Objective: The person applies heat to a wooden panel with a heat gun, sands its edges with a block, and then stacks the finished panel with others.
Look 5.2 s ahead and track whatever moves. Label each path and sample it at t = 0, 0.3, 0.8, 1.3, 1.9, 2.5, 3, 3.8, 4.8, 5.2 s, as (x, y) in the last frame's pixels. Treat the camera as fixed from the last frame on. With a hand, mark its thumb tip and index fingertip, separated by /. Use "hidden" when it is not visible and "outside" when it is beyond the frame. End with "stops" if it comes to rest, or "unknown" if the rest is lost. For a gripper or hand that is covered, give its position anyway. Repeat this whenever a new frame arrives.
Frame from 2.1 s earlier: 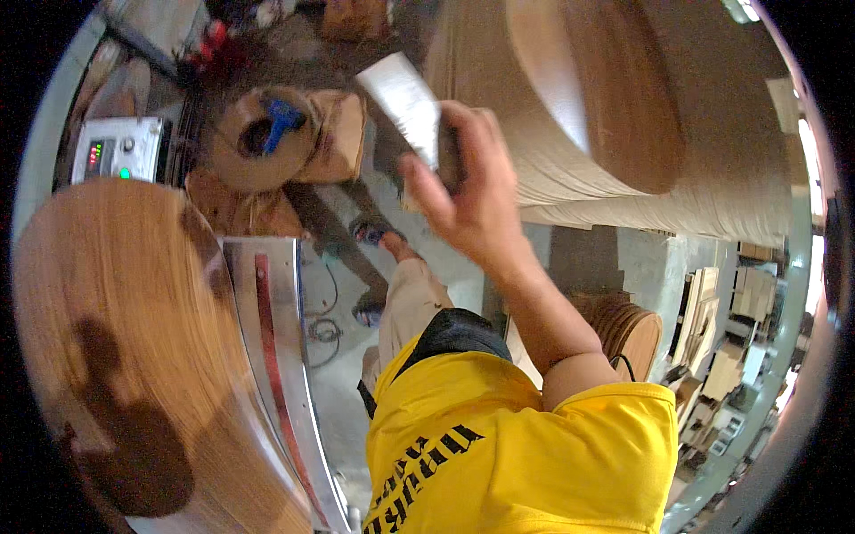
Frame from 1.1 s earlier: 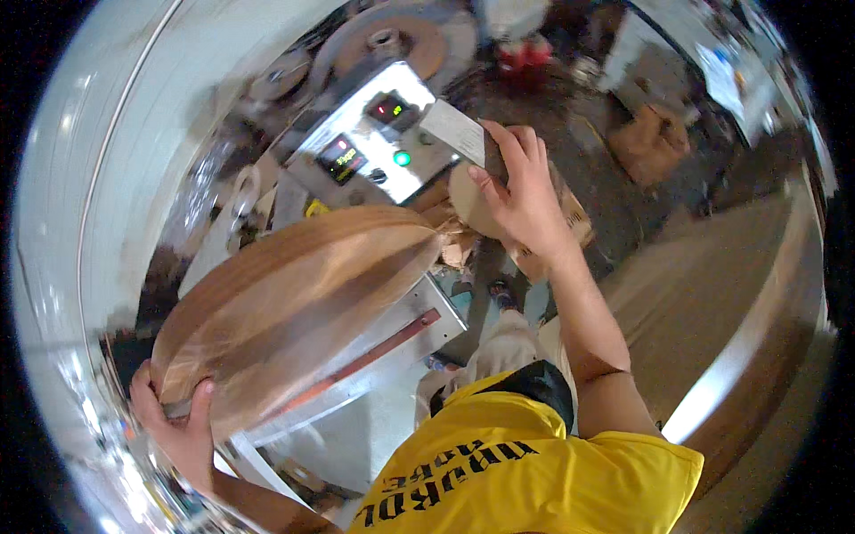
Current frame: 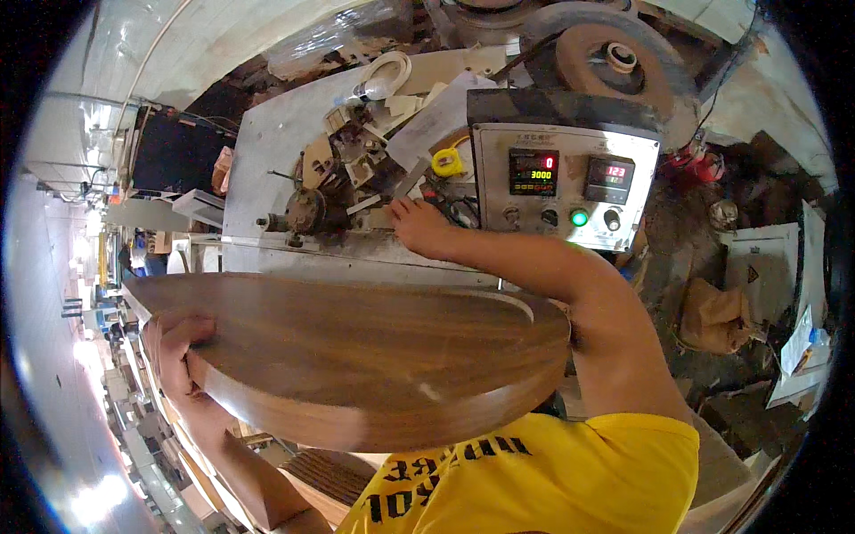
oval wooden panel: (367, 354) (348, 355) (306, 355) (355, 326) (259, 351) (288, 405) (298, 398) (346, 344) (286, 344) (291, 337)
blue heat gun: (608, 277) (608, 277) (608, 277) (629, 296) (706, 350) hidden hidden (468, 502) (487, 481) (458, 468)
left hand: (232, 350)/(203, 326) (171, 345)/(163, 310) (148, 326)/(135, 303) (194, 309)/(168, 285) (250, 344)/(192, 291) (260, 390)/(195, 354) (264, 382)/(195, 317) (264, 293)/(221, 235) (256, 314)/(204, 221) (263, 307)/(210, 213)
right hand: (405, 233)/(389, 207) (423, 264)/(405, 238) (602, 281)/(590, 276) (563, 250)/(555, 248) (662, 227)/(669, 226) unknown

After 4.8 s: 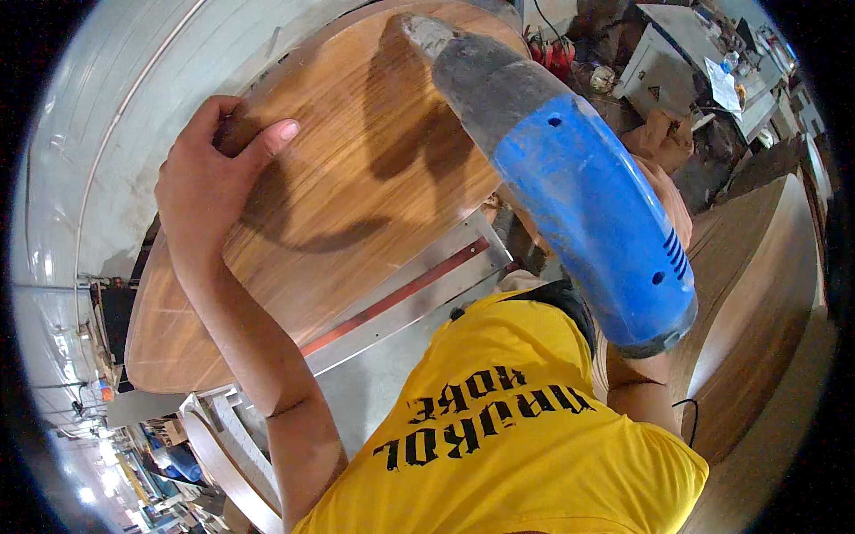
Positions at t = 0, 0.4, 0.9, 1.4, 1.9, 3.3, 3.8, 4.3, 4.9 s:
oval wooden panel: (321, 207) (322, 198) (316, 198) (321, 194) (325, 192) (329, 190) (327, 190) (328, 188) (331, 183)
blue heat gun: (568, 187) (534, 185) (518, 185) (526, 177) (543, 168) (543, 168) (509, 184) (531, 171) (561, 155)
right hand: (591, 186)/(608, 158) (574, 172)/(592, 146) (560, 169)/(575, 145) (565, 167)/(582, 142) (578, 167)/(594, 143) (576, 169)/(591, 143) (553, 171)/(569, 145) (568, 167)/(583, 139) (595, 162)/(605, 140)

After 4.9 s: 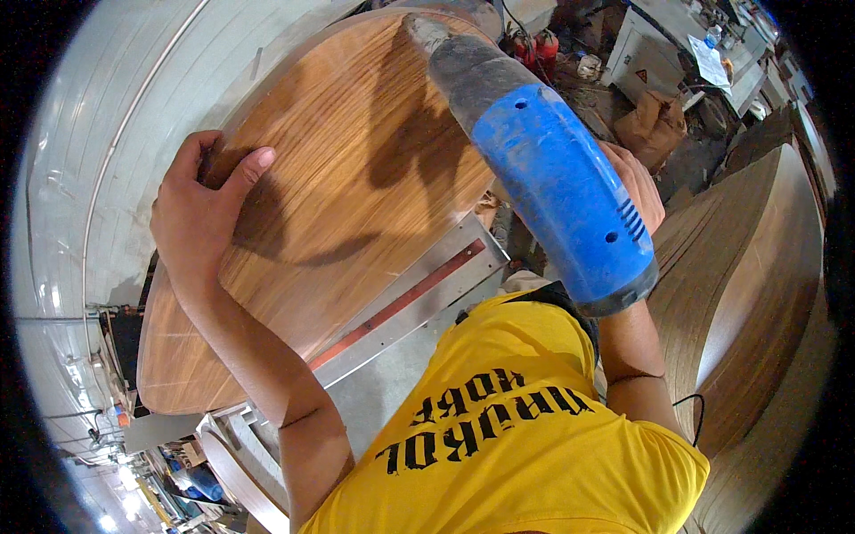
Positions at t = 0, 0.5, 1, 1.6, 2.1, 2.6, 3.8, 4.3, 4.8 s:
oval wooden panel: (314, 214) (314, 214) (315, 218) (312, 219) (310, 218) (300, 235) (282, 256) (273, 264) (272, 263)
blue heat gun: (541, 163) (531, 169) (486, 198) (516, 184) (622, 124) (550, 21) outside (332, 46) (365, 24)
right hand: (577, 167)/(585, 142) (568, 171)/(581, 142) (536, 186)/(547, 154) (557, 181)/(570, 152) (619, 161)/(636, 128) (601, 40)/outside outside outside outside

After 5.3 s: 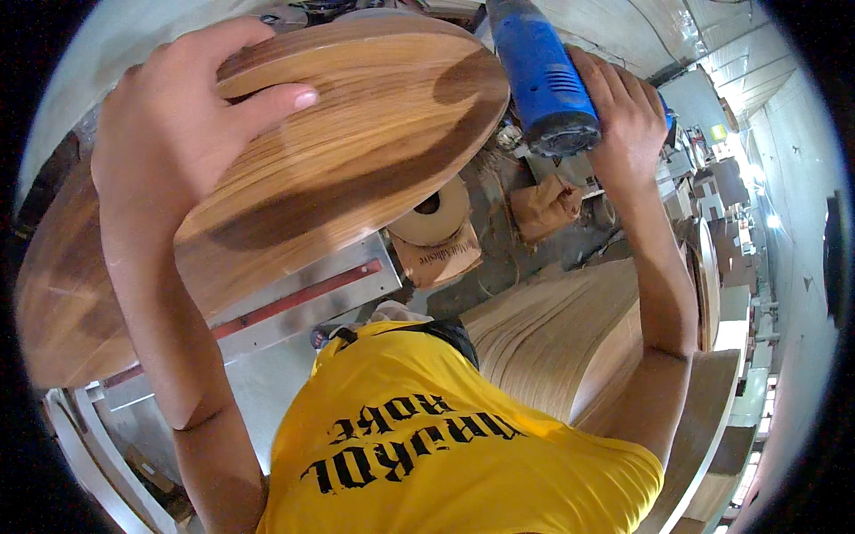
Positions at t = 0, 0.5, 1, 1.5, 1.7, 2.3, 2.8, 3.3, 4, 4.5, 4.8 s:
oval wooden panel: (267, 200) (276, 197) (267, 200) (251, 204) (244, 209) (224, 225) (236, 200) (231, 199) (214, 224) (225, 218) (257, 208)
blue heat gun: (540, 73) (540, 81) (539, 73) (528, 59) (514, 57) (489, 55) (543, 87) (543, 81) (486, 79) (536, 83) (554, 107)
left hand: (297, 94)/(256, 41) (293, 91)/(252, 44) (313, 93)/(252, 51) (328, 98)/(257, 61) (323, 94)/(259, 69) (302, 86)/(260, 43) (306, 97)/(257, 47) (313, 121)/(261, 67) (317, 130)/(265, 83) (317, 129)/(267, 67) (309, 116)/(258, 53)
right hand: (593, 95)/(573, 48) (589, 95)/(570, 55) (604, 82)/(566, 31) (554, 29)/outside (553, 30)/outside (561, 52)/outside (587, 109)/(576, 71) (594, 105)/(586, 62) (576, 109)/(548, 28) (593, 115)/(588, 54) (594, 130)/(586, 84)

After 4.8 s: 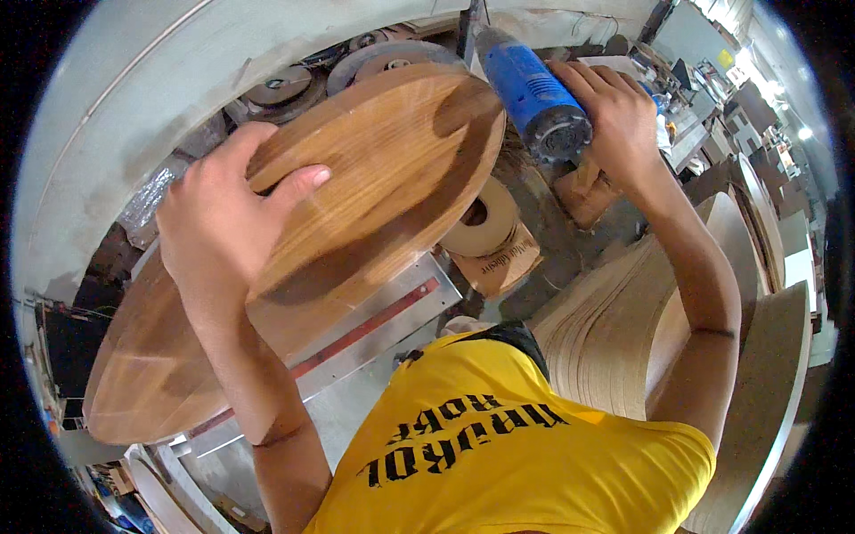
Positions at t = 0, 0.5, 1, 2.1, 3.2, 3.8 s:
oval wooden panel: (297, 254) (290, 245) (308, 236) (344, 198) (324, 335) (358, 208)
blue heat gun: (530, 93) (520, 93) (500, 78) (644, 83) (482, 230) (492, 204)
left hand: (317, 172)/(261, 135) (306, 164)/(256, 124) (296, 162)/(252, 121) (252, 175)/(212, 141) (117, 199)/(110, 242) (220, 185)/(219, 227)
right hand: (580, 100)/(552, 60) (566, 92)/(542, 64) (543, 77)/(525, 46) (623, 98)/(623, 103) (477, 235)/(482, 243) (510, 198)/(505, 199)

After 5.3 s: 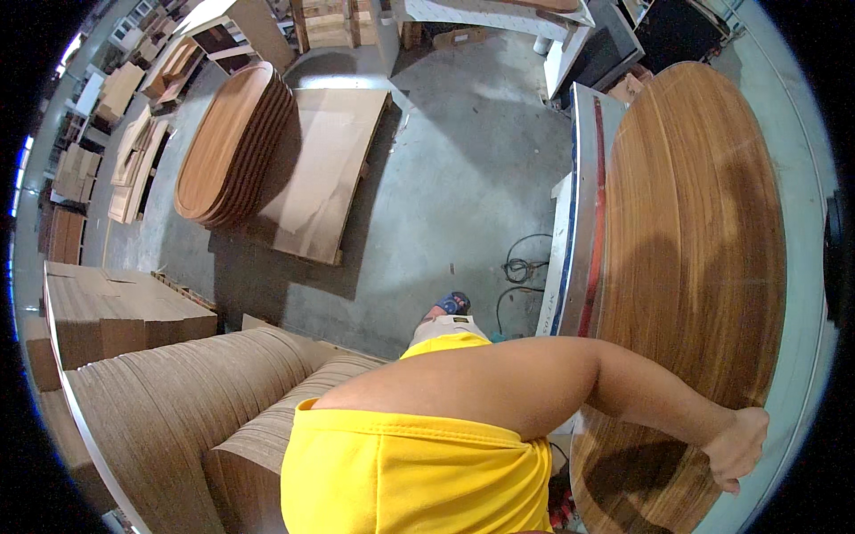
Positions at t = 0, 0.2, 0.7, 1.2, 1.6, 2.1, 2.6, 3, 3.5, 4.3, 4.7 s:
oval wooden panel: (688, 294) (688, 290) (687, 304) (684, 276) (661, 287) (628, 300) (506, 21) outside outside (236, 97) (222, 123)
left hand: (726, 494)/(725, 466) (728, 491)/(723, 462) (785, 341)/(776, 328) (761, 196)/(730, 120) (714, 153)/(668, 95) (632, 62)/(613, 26) unknown
right hand: outside outside/(695, 532) outside/(626, 531) (619, 481)/(608, 462) (625, 435)/(613, 421) (621, 421)/(614, 408) (638, 321)/(642, 319) (662, 75)/(674, 79) outside (247, 12)/(258, 2) (227, 39)/(239, 31)

